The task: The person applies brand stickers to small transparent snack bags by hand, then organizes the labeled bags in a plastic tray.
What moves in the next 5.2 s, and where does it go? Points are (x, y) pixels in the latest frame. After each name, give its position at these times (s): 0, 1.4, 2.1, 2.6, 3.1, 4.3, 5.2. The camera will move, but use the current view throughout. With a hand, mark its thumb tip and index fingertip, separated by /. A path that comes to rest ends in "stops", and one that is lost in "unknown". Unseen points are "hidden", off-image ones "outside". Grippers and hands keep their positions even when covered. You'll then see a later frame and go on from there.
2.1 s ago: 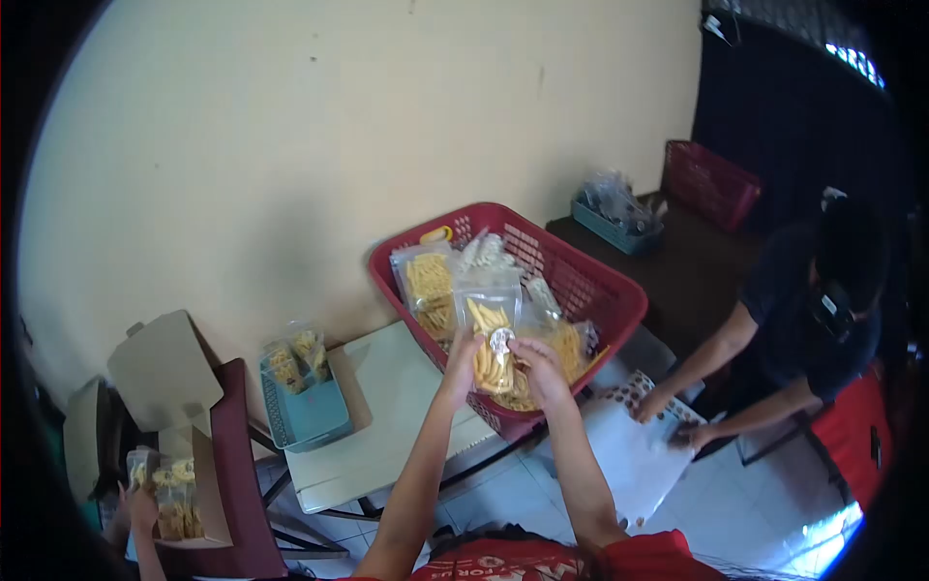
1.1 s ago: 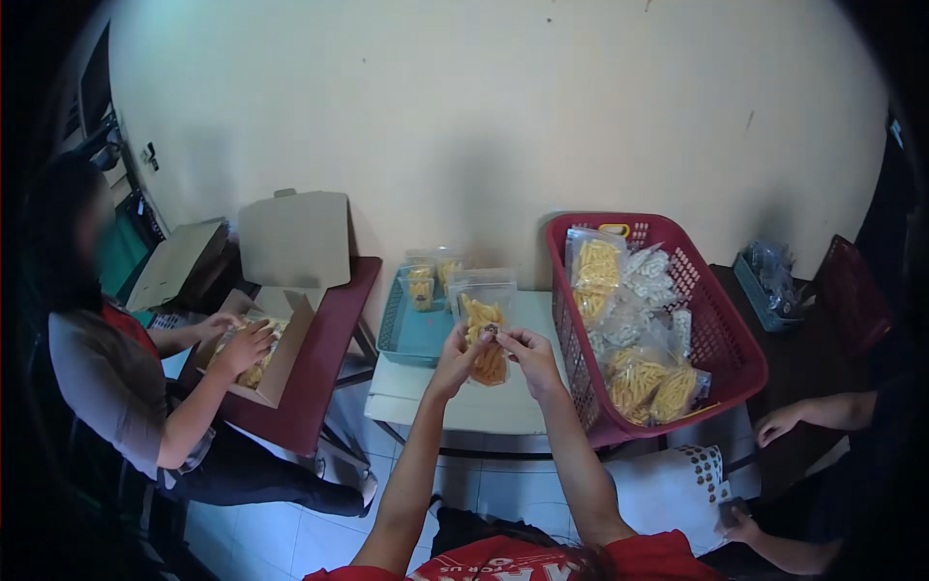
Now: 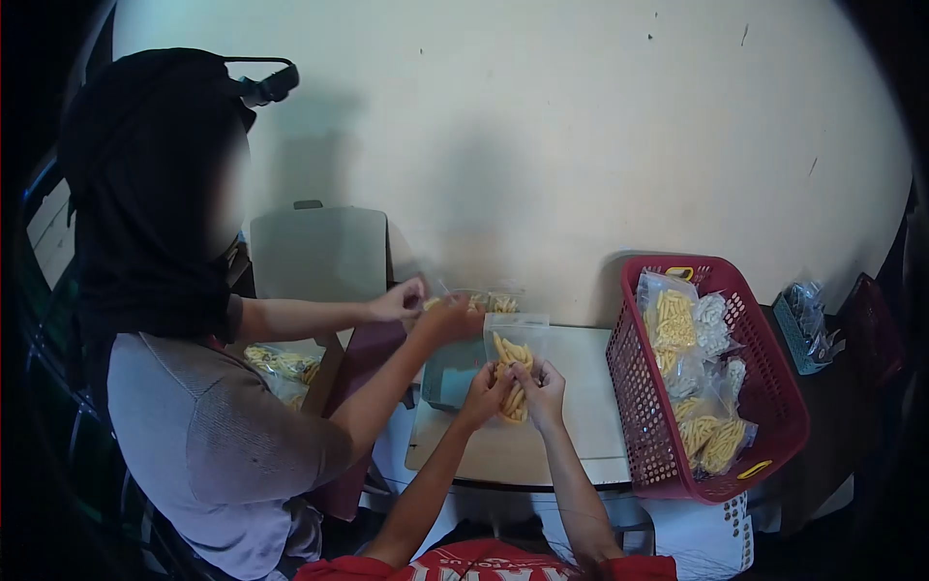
clear bag of yellow snack sticks: (514, 369) (481, 338) (465, 340) (471, 331) stops
left hand: (509, 370)/(511, 363) (481, 344)/(479, 336) (465, 345)/(459, 336) (463, 300)/(440, 291) (651, 289)/(631, 266) (718, 438)/(719, 434) (725, 406)/(720, 393)
right hand: (517, 368)/(518, 360) (490, 342)/(483, 333) (518, 326)/(524, 321) (552, 331)/(559, 328) (690, 349)/(697, 347) (759, 347)/(765, 338) (770, 418)/(772, 411)

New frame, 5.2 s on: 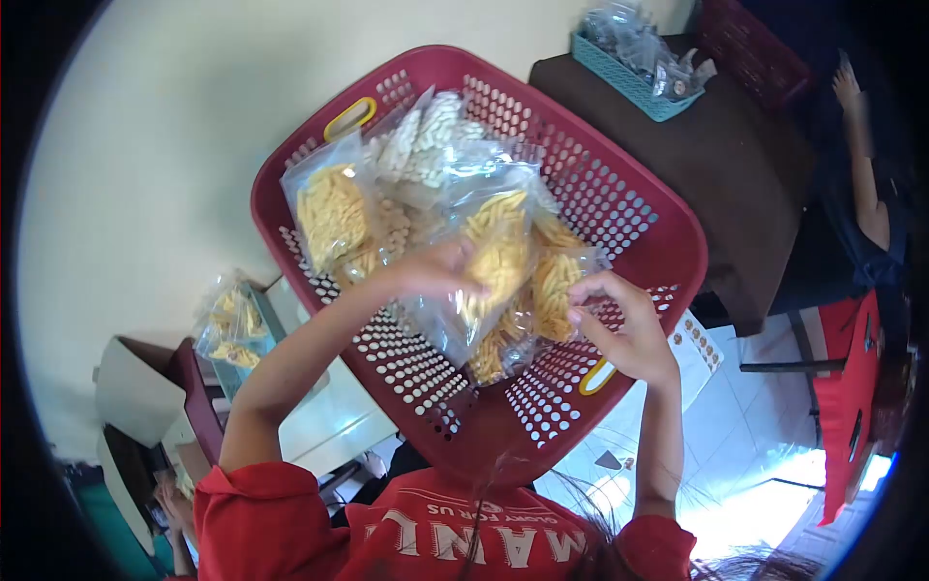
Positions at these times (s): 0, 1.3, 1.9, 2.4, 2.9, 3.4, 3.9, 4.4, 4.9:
clear bag of yellow snack sticks: (562, 293) (473, 337) (611, 335) (748, 428) (774, 395) (757, 344) (701, 311) (673, 310) (665, 310)
clear bag of yellow snack sticks: (483, 283) (435, 168) stops
left hand: (487, 299)/(483, 265) (354, 287)/(335, 272) (564, 410)/(577, 371) (710, 471)/(721, 445) (762, 420)/(760, 406) (754, 362)/(750, 352) (698, 320)/(692, 311) (669, 321)/(664, 317) (660, 320)/(656, 317)
right hand: (579, 313)/(580, 294) (486, 356)/(500, 339) (600, 422)/(609, 387) (717, 497)/(729, 471) (765, 438)/(766, 425) (760, 375)/(756, 367) (698, 344)/(697, 343) (678, 337)/(678, 344) (676, 339)/(676, 345)

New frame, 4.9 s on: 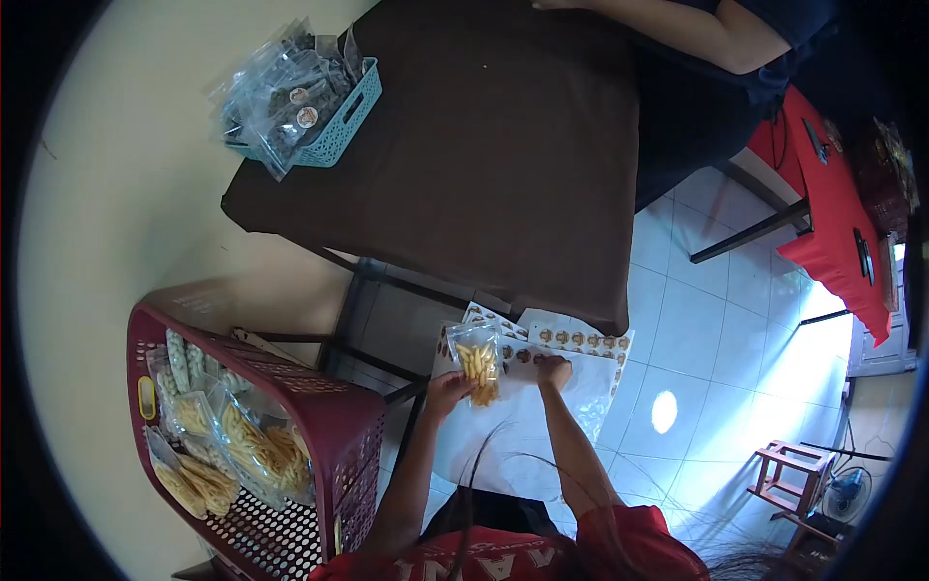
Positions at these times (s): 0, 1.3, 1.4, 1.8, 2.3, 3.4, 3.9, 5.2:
clear bag of yellow snack sticks: (478, 365) (461, 381) (462, 381) (454, 391) (451, 398) (487, 414) (493, 461) outside
round brand sticker: hidden hidden hidden hidden (535, 360) (569, 404) (581, 466) outside
left hand: (474, 382)/(473, 376) (460, 398)/(459, 397) (460, 400)/(459, 399) (455, 411)/(453, 406) (451, 416)/(451, 412) (483, 431)/(481, 424) (489, 483)/(485, 472) outside
right hand: (538, 358)/(545, 362) (542, 359)/(547, 361) (542, 359)/(549, 357) (539, 354)/(551, 351) (532, 361)/(539, 361) (573, 397)/(574, 397) (592, 472)/(591, 468) outside

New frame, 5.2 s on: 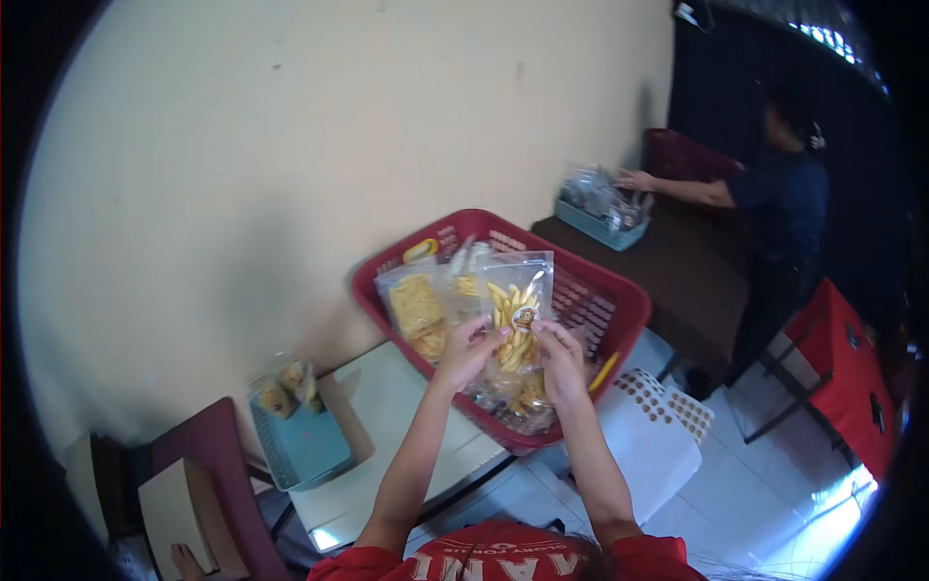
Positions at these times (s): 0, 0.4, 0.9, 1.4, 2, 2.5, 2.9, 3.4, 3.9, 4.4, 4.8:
clear bag of yellow snack sticks: (515, 311) (369, 345) (313, 360) (312, 374) (311, 386) (303, 395) (279, 393) (256, 391) (259, 386) (250, 403) (272, 426)
round brand sticker: (524, 317) (374, 349) (317, 363) (317, 378) (317, 384) (308, 394) (282, 397) hidden hidden hidden hidden
left hand: (504, 331)/(507, 320) (358, 360)/(364, 351) (308, 373)/(313, 367) (300, 381)/(309, 378) (314, 393)/(314, 390) (306, 404)/(306, 401) (280, 403)/(280, 399) (257, 397)/(260, 399) (256, 396)/(257, 399) (246, 407)/(248, 415) (264, 432)/(268, 437)
right hand: (537, 330)/(532, 325) (386, 355)/(385, 353) (335, 368)/(332, 366) (329, 378)/(328, 379) (326, 387)/(327, 388) (318, 398)/(327, 385) (286, 396)/(293, 384) (260, 393)/(266, 386) (263, 391)/(270, 390) (252, 407)/(259, 404) (275, 423)/(284, 425)

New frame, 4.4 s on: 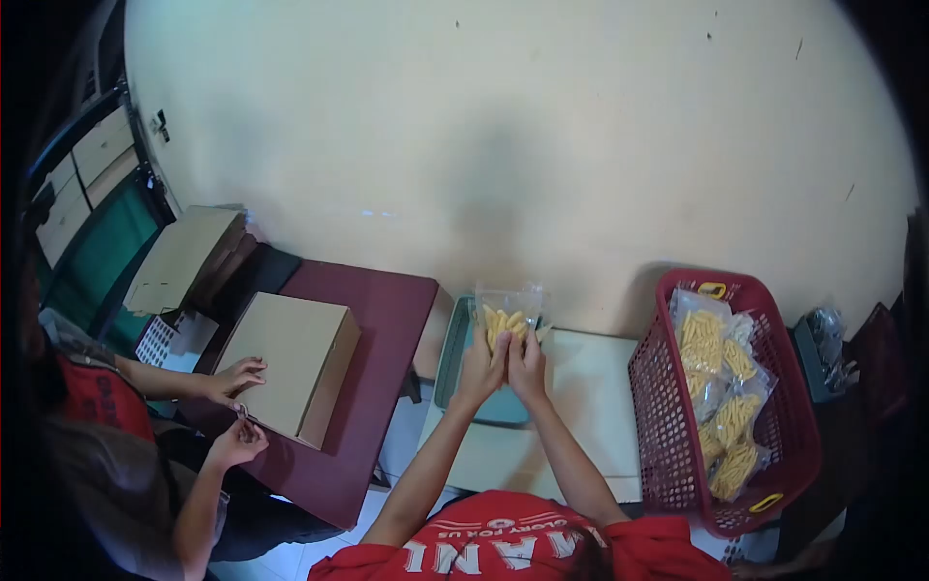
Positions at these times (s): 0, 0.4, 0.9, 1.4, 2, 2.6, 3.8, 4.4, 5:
clear bag of yellow snack sticks: (508, 328) (522, 369) (531, 401) (519, 387) (477, 369) (486, 342) (487, 331) stops
round brand sticker: hidden hidden (536, 407) (521, 391) (484, 370) hidden hidden hidden hidden
left hand: (505, 332)/(492, 336) (518, 375)/(509, 378) (534, 417)/(525, 405) (510, 389)/(510, 385) (475, 374)/(470, 371) (478, 345)/(481, 333) (480, 333)/(473, 323) (495, 338)/(472, 316) (495, 345)/(465, 319)
right hand: (511, 336)/(515, 334) (532, 372)/(531, 374) (541, 414)/(536, 404) (533, 386)/(527, 388) (494, 395)/(508, 383) (552, 345)/(558, 323) (528, 318)/(529, 315) stops

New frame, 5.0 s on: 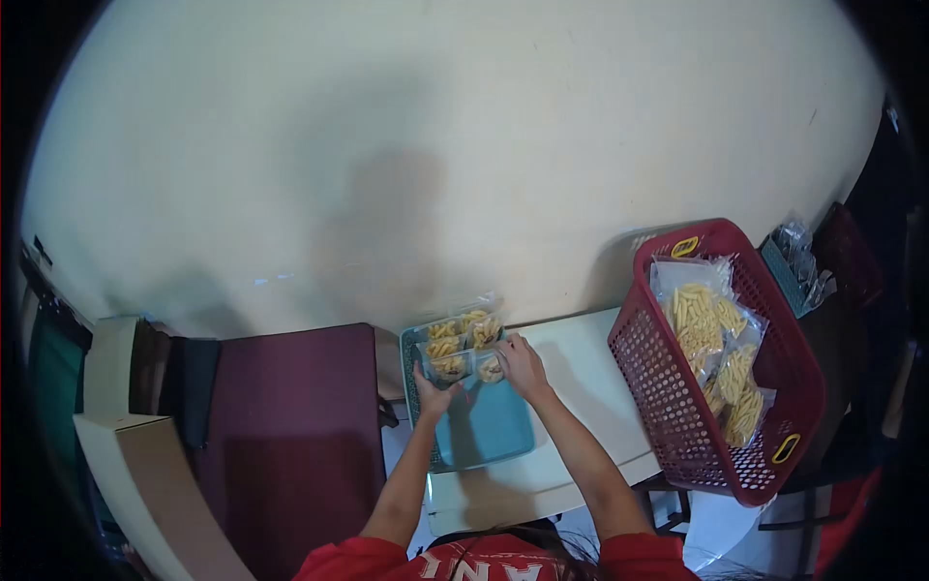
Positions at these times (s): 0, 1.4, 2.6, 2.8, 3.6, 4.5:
clear bag of yellow snack sticks: (730, 318) (730, 318) (727, 314) (719, 311) (785, 372) (778, 547)
left hand: (462, 381)/(418, 360) (480, 423)/(461, 405) (628, 430)/(594, 419) (635, 423)/(600, 412) (716, 448)/(708, 420) (745, 556)/(748, 545)
right hand: (499, 355)/(500, 348) (534, 464)/(536, 443) (752, 335)/(751, 336) (744, 334)/(742, 330) (816, 360)/(819, 352) (811, 534)/(815, 525)

